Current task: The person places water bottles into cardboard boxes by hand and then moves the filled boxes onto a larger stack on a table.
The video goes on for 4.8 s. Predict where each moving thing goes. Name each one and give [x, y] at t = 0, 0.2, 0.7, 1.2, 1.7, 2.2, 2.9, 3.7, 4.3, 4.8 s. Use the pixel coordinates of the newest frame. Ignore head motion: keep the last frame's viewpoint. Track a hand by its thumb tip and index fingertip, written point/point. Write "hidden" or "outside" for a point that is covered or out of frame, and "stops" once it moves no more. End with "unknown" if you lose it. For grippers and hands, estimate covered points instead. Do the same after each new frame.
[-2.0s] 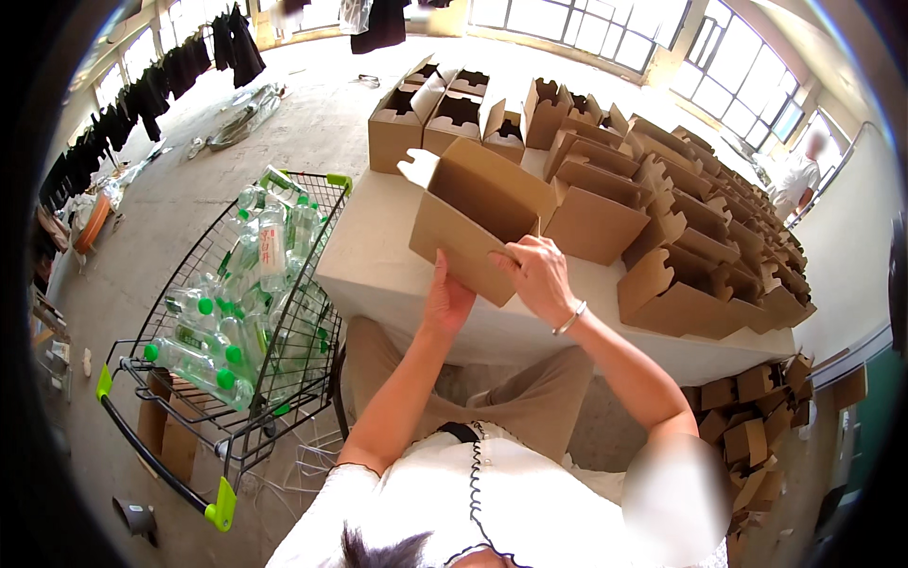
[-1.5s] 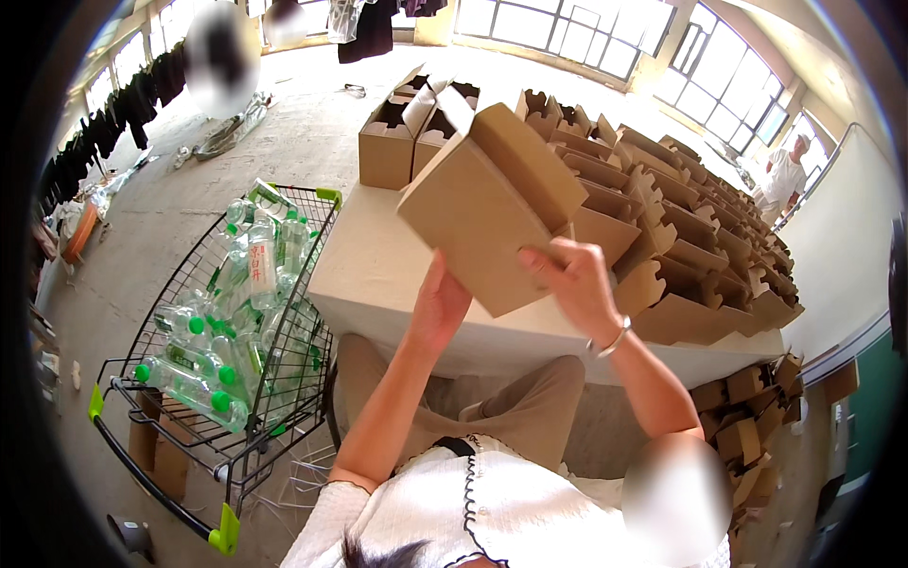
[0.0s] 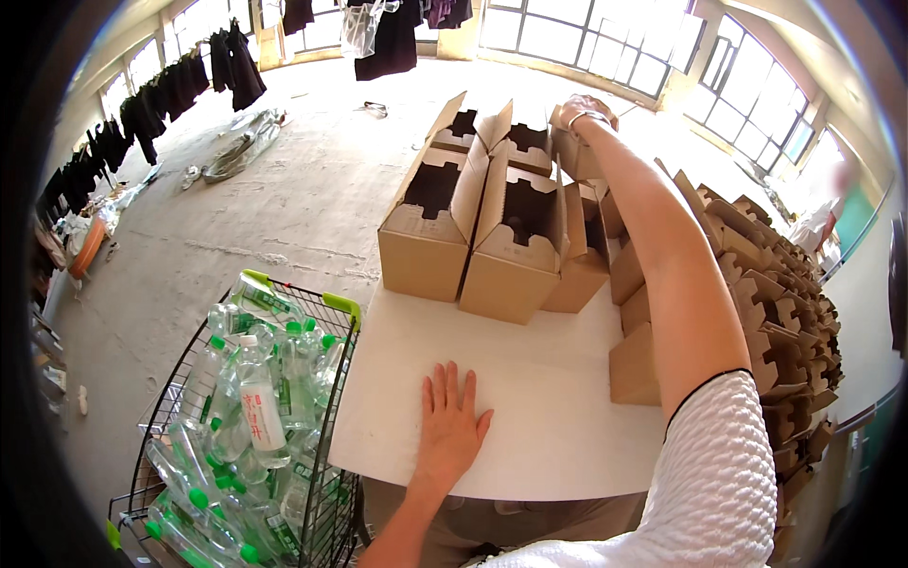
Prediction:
brown cardboard box: [575, 149] [580, 153] [568, 161] [579, 168] stops
brown cardboard box: hidden hidden hidden [621, 193] [610, 188] [638, 170] [628, 274] [548, 456] [535, 447] [533, 457]
left hand: [490, 411]/[471, 373] [493, 411]/[475, 372] [487, 413]/[470, 374] [484, 407]/[468, 370] [477, 408]/[462, 370] [477, 405]/[463, 367] [483, 385]/[468, 353] [504, 468]/[517, 447] [495, 476]/[495, 481] [491, 499]/[497, 486]
right hand: [574, 115]/[579, 116] [577, 121]/[582, 124] [580, 152]/[580, 152] [640, 180]/[639, 175] [614, 199]/[608, 178] [630, 186]/[626, 188] [714, 337]/[695, 323] [619, 436]/[605, 435] [591, 446]/[597, 416] [595, 456]/[574, 443]

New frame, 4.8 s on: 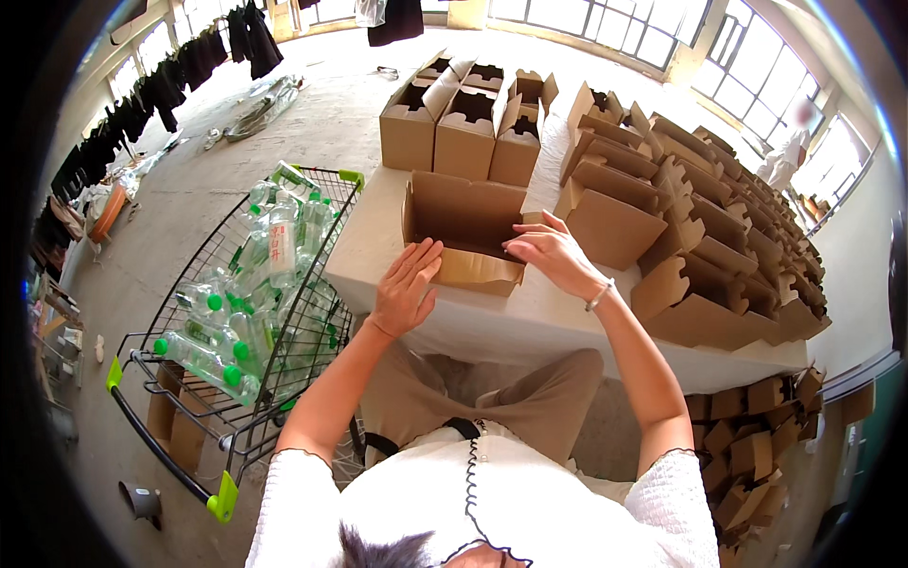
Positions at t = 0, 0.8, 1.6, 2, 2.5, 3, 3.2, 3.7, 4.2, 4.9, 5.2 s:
clear bottle with green cap: [200, 359] [200, 359] [200, 359] [200, 359] [200, 359] [200, 359] [200, 359] [253, 315] [450, 227] [537, 182] [467, 209]
left hand: [437, 279]/[439, 261] [412, 198]/[404, 206] [404, 206]/[400, 206] [426, 250]/[429, 230] [395, 234]/[388, 218] [427, 235]/[405, 218] [424, 236]/[402, 219] [430, 240]/[411, 222] [369, 241]/[361, 228] [425, 263]/[440, 242] [432, 261]/[443, 244]
right hand: [518, 249]/[507, 251] [506, 253]/[511, 265] [465, 269]/[490, 264] [474, 271]/[491, 265] [419, 214]/[413, 206] [232, 346]/[199, 347] [218, 361]/[195, 375] [271, 340]/[261, 292] [488, 263]/[506, 199] [526, 200]/[570, 152] [456, 223]/[482, 181]

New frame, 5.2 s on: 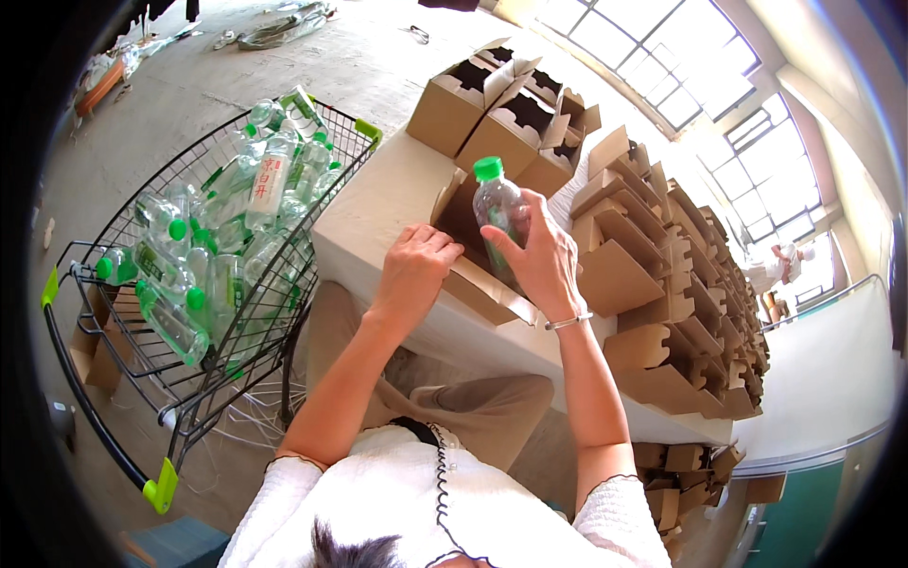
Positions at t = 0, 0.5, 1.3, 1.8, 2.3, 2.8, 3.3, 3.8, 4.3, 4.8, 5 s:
brown cardboard box: [485, 253] [498, 250] [495, 248] [492, 247] [504, 251] [501, 248] [499, 250] [503, 246] [497, 245] [499, 251] [498, 258]
clear bottle with green cap: [501, 220] [478, 226] hidden hidden hidden hidden hidden hidden hidden hidden hidden
left hand: [441, 260]/[458, 245] [443, 255]/[456, 245] [448, 257]/[457, 251] [452, 258]/[462, 246] [472, 259]/[454, 166] [464, 270]/[474, 235] [475, 277]/[475, 251] [488, 241]/[471, 232] [483, 228]/[456, 202] [475, 232]/[462, 168] [473, 231]/[473, 202]
right hand: [486, 231]/[524, 196] [472, 248]/[494, 232] [473, 256]/[472, 252] [495, 255]/[491, 246] [572, 247]/[588, 230] [545, 224]/[551, 226] [537, 227]/[538, 207] [519, 220]/[525, 209] [548, 207]/[536, 226] [545, 223]/[527, 212] [532, 249]/[518, 227]

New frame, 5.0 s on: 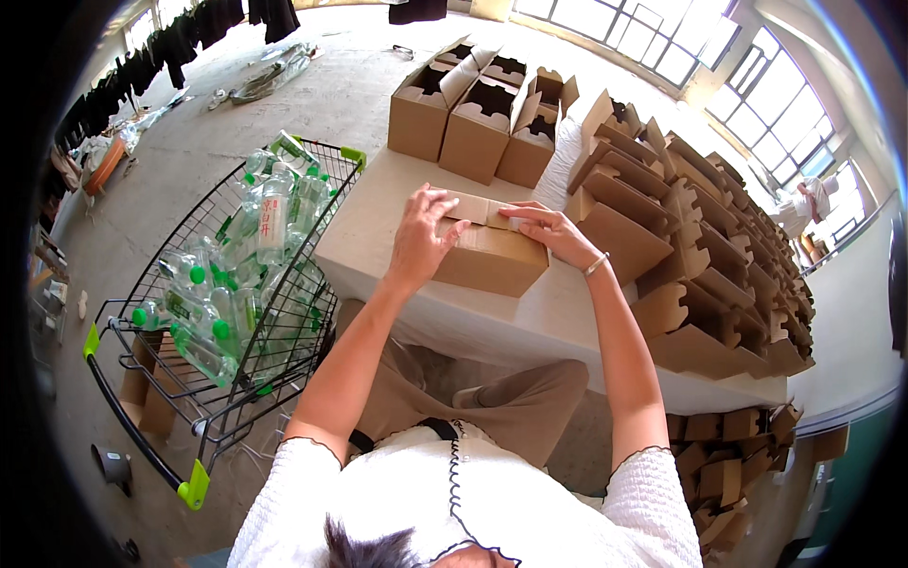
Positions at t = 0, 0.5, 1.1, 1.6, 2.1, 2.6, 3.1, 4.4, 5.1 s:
brown cardboard box: [488, 246] [486, 244] [469, 247] [512, 207] [583, 119] [625, 54] [613, 86] [579, 117] [579, 117]
left hand: [457, 224]/[452, 197] [499, 235]/[503, 216] outside [291, 524]/[346, 564] [433, 194]/[435, 185] [445, 206]/[442, 182] [441, 207]/[439, 181] stops
right hand: [519, 230]/[502, 212] [505, 269]/[489, 209] [510, 274]/[495, 207] [557, 232]/[566, 157] [611, 133]/[638, 103] [637, 52]/[660, 68] [619, 81]/[631, 91] [609, 101]/[611, 105] [596, 126]/[603, 129]

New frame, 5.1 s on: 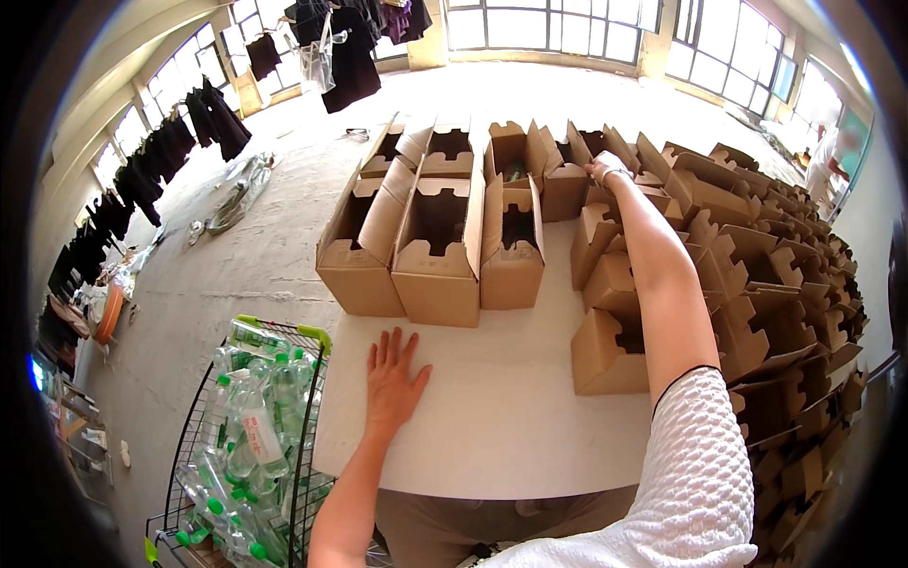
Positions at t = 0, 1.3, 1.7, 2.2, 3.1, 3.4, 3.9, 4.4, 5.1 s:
brown cardboard box: [604, 156] [544, 173] [467, 457] [447, 492] [438, 458] [431, 477] [439, 482] [442, 494] [421, 496]
left hand: [426, 369]/[413, 336] [418, 351]/[405, 326] [344, 456]/[351, 424] [409, 410]/[372, 403] [338, 411]/[312, 398] [360, 409]/[351, 427] [386, 473]/[370, 436] [407, 485]/[414, 475] [443, 488]/[444, 473]
right hand: [581, 170]/[589, 168] [657, 203]/[652, 195] [534, 445]/[531, 424] [525, 465]/[518, 451] [484, 395]/[483, 380] [492, 400]/[516, 409] [531, 389]/[521, 381] [535, 386]/[540, 370] [439, 363]/[455, 357]

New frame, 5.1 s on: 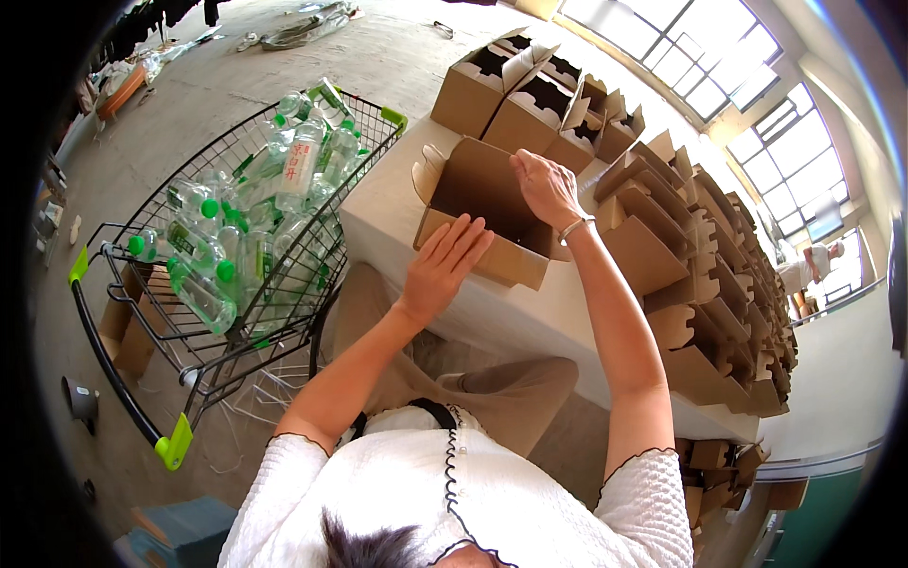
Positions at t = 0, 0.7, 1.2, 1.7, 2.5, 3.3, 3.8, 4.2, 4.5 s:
brown cardboard box: [490, 213] [495, 218] [497, 199] [501, 192] [493, 209] [483, 219] [497, 215] stops
green-capped bottle with green label: [189, 197] [189, 197] [189, 197] [207, 183] [241, 203] [563, 230] [497, 219] [467, 217] [466, 220]
left hand: [466, 256]/[487, 230] [473, 265]/[502, 233] [505, 260]/[509, 229] [458, 238]/[491, 224] [502, 274]/[507, 231] [476, 282]/[497, 243] [480, 284]/[489, 244] [479, 276]/[489, 235] [477, 284]/[490, 240]
right hand: [516, 160]/[523, 167] [514, 165]/[514, 156] [240, 231]/[237, 198] [240, 145]/[252, 148] [265, 226]/[271, 184] [558, 278]/[605, 232] [522, 252]/[531, 209] [508, 231]/[499, 212] [504, 247]/[501, 233]

